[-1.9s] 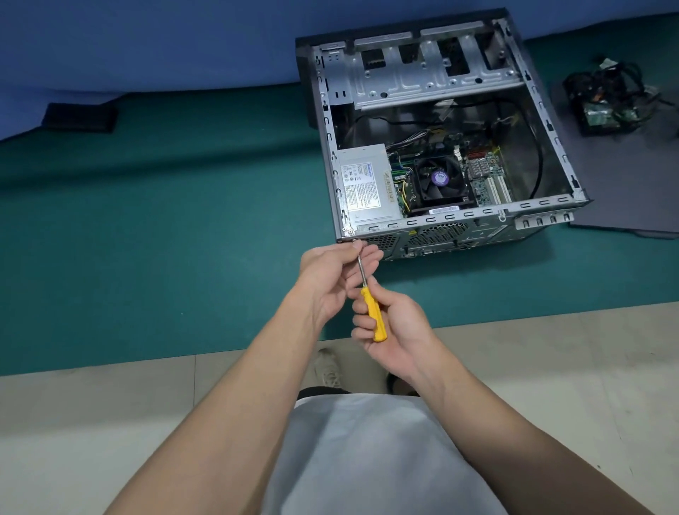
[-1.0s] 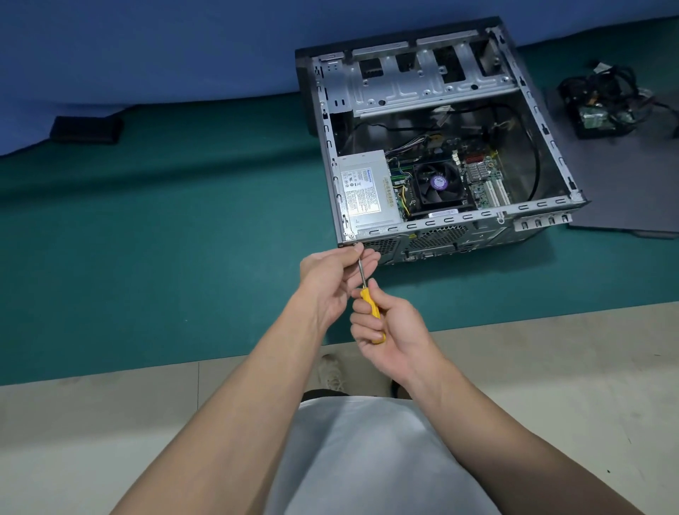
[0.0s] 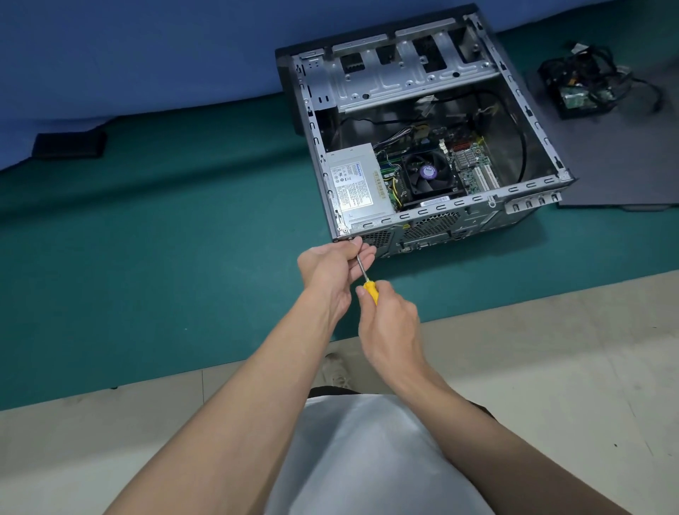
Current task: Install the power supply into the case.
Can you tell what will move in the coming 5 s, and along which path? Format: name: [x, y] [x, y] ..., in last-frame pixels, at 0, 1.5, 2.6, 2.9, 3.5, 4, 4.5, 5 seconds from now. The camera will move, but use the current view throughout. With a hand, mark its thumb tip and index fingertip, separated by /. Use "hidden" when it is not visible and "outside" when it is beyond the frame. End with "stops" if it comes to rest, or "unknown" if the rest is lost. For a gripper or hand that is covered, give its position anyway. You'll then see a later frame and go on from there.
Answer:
yellow-handled screwdriver: [370, 288] [362, 289] [360, 292] [364, 291] [362, 287] [360, 286] [497, 255] [595, 149]
left hand: [364, 246]/[361, 247] [363, 247]/[362, 248] [363, 246]/[362, 249] [363, 245]/[362, 249] [363, 244]/[361, 247] [362, 244]/[360, 247] [464, 201]/[465, 207] [517, 129]/[494, 156]
right hand: [363, 287]/[370, 298] [362, 283]/[352, 293] [362, 281]/[352, 298] [354, 281]/[356, 306] [357, 277]/[353, 303] [358, 276]/[355, 299] [492, 238]/[481, 259] [588, 146]/[581, 161]

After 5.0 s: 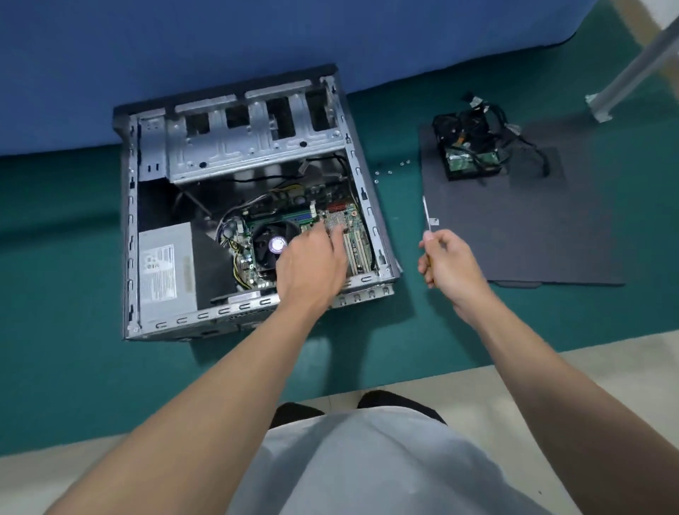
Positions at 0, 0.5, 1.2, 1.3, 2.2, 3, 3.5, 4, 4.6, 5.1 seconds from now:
yellow-handled screwdriver: [432, 237] [392, 180] [392, 167] [399, 167] [236, 331] [219, 339] [220, 338] [220, 331] [219, 346] [219, 380]
small silver screw: hidden hidden [372, 173] [374, 174] [206, 328] [200, 329] [197, 330] [199, 328] [193, 333] [188, 337]
left hand: [338, 219]/[329, 240] [332, 230]/[328, 256] [329, 227]/[326, 255] [332, 227]/[332, 249] [180, 332]/[171, 295] [182, 345]/[190, 349] [195, 335]/[198, 335] [197, 332]/[207, 330] [192, 318]/[208, 329] [191, 321]/[208, 334]
right hand: [426, 233]/[419, 248] [383, 184]/[385, 180] [379, 172]/[380, 174] [378, 166]/[384, 172] [210, 328]/[205, 332] [200, 333]/[199, 327] [204, 331]/[207, 327] [207, 329]/[210, 329] [203, 347]/[212, 338] [212, 376]/[208, 385]

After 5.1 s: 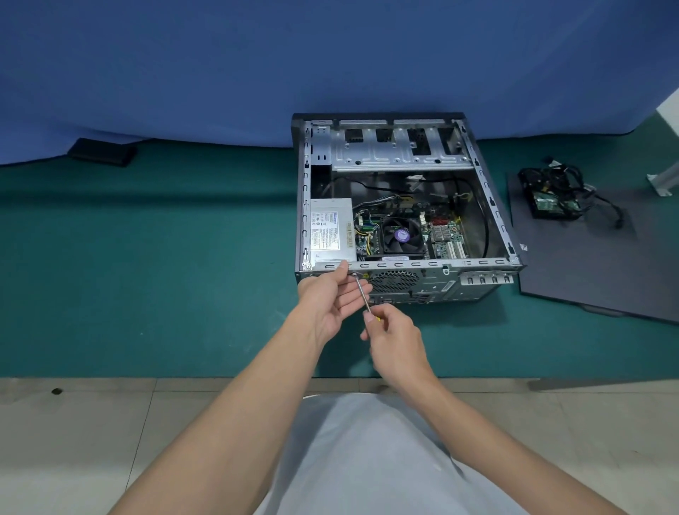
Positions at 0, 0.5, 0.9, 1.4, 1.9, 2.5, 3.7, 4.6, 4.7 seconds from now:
yellow-handled screwdriver: [373, 316] [370, 320] [368, 317] [365, 316] [361, 332] [358, 328] [361, 323] [359, 319] [356, 319]
left hand: [354, 265]/[359, 281] [355, 265]/[359, 282] [355, 266]/[358, 280] [354, 265]/[357, 281] [363, 284]/[363, 285] [364, 279]/[362, 282] [365, 281]/[367, 284] [349, 257]/[364, 283] [350, 257]/[364, 282]
right hand: [369, 311]/[361, 320] [362, 313]/[362, 317] [362, 308]/[363, 303] [361, 311]/[349, 323] [351, 312]/[349, 323] [354, 319]/[348, 331] [360, 311]/[352, 325] [360, 302]/[350, 320] [357, 301]/[345, 320]

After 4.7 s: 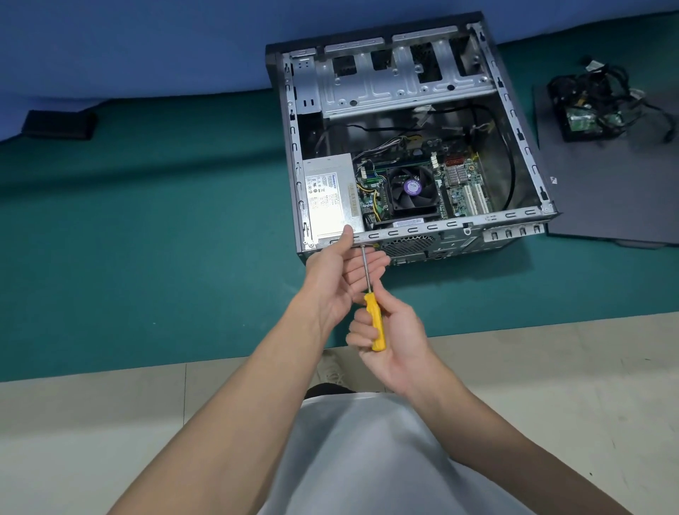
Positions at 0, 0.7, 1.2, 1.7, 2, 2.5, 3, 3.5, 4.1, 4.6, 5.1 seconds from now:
yellow-handled screwdriver: [370, 299] [374, 299] [373, 290] [369, 295] [397, 283] [573, 227] [570, 159] [520, 124] [530, 121] [526, 121] [411, 228]
small silver screw: hidden hidden hidden hidden hidden [502, 131] [502, 131] [503, 133] [509, 135] [476, 137] [373, 233]
left hand: [356, 228]/[375, 253] [354, 229]/[375, 254] [356, 230]/[376, 255] [355, 230]/[376, 254] [350, 232]/[365, 262] [505, 198]/[484, 192] [558, 151]/[524, 115] [546, 160]/[520, 121] [548, 154]/[517, 123] [469, 147]/[480, 141] [347, 220]/[355, 220]
right hand: [369, 278]/[358, 302] [370, 288]/[359, 305] [376, 284]/[368, 306] [366, 301]/[367, 308] [394, 274]/[391, 302] [575, 209]/[557, 227] [557, 162]/[556, 169] [512, 129]/[515, 125] [517, 126]/[519, 127] [488, 126]/[492, 131] [375, 226]/[378, 228]

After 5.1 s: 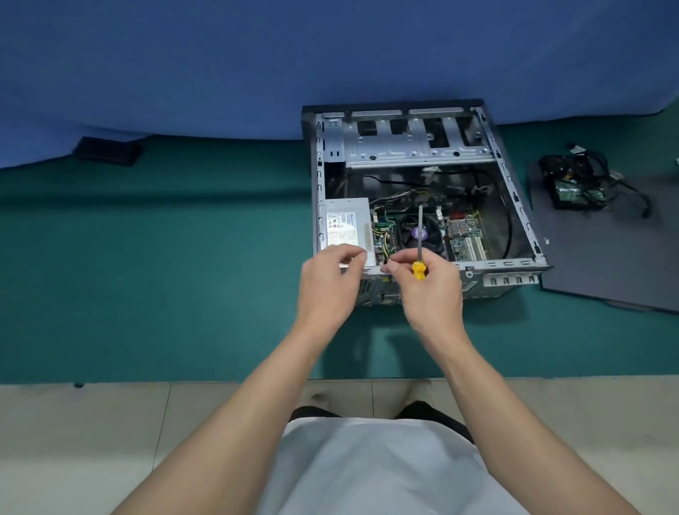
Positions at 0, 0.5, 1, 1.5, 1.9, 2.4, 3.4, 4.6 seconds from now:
yellow-handled screwdriver: [419, 265] [388, 300] [349, 311] [341, 316] [334, 315] [332, 315] [348, 338] [346, 337]
small silver screw: [383, 268] hidden hidden hidden hidden hidden [327, 303] [326, 306]
left hand: [362, 253]/[369, 254] [343, 242]/[340, 219] [328, 317]/[336, 318] [329, 316]/[334, 310] [327, 317]/[333, 310] [325, 319]/[331, 313] [324, 314]/[331, 309] [324, 314]/[332, 309]
right hand: [387, 260]/[390, 262] [366, 299]/[365, 300] [340, 311]/[336, 306] [335, 320]/[333, 312] [336, 321]/[333, 311] [337, 318]/[335, 310] [343, 335]/[340, 344] [343, 334]/[344, 353]

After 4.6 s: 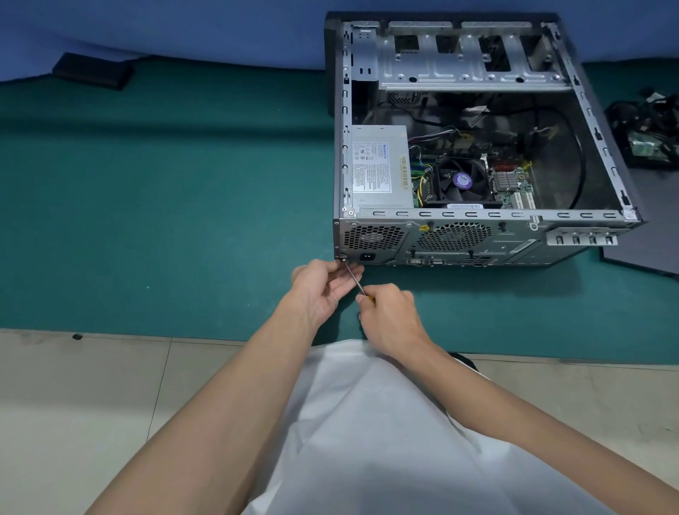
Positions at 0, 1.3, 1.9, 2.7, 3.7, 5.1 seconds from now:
yellow-handled screwdriver: [367, 296] [347, 312] [347, 314] [351, 309] [348, 307] [344, 305]
left hand: [341, 269]/[350, 264] [346, 263]/[349, 264] [349, 263]/[349, 265] [349, 266]/[349, 266] stops
right hand: [363, 293]/[364, 314] [340, 301]/[331, 310] [339, 312]/[333, 317] [342, 308]/[336, 311] [343, 306]/[336, 316] [346, 300]/[331, 307]

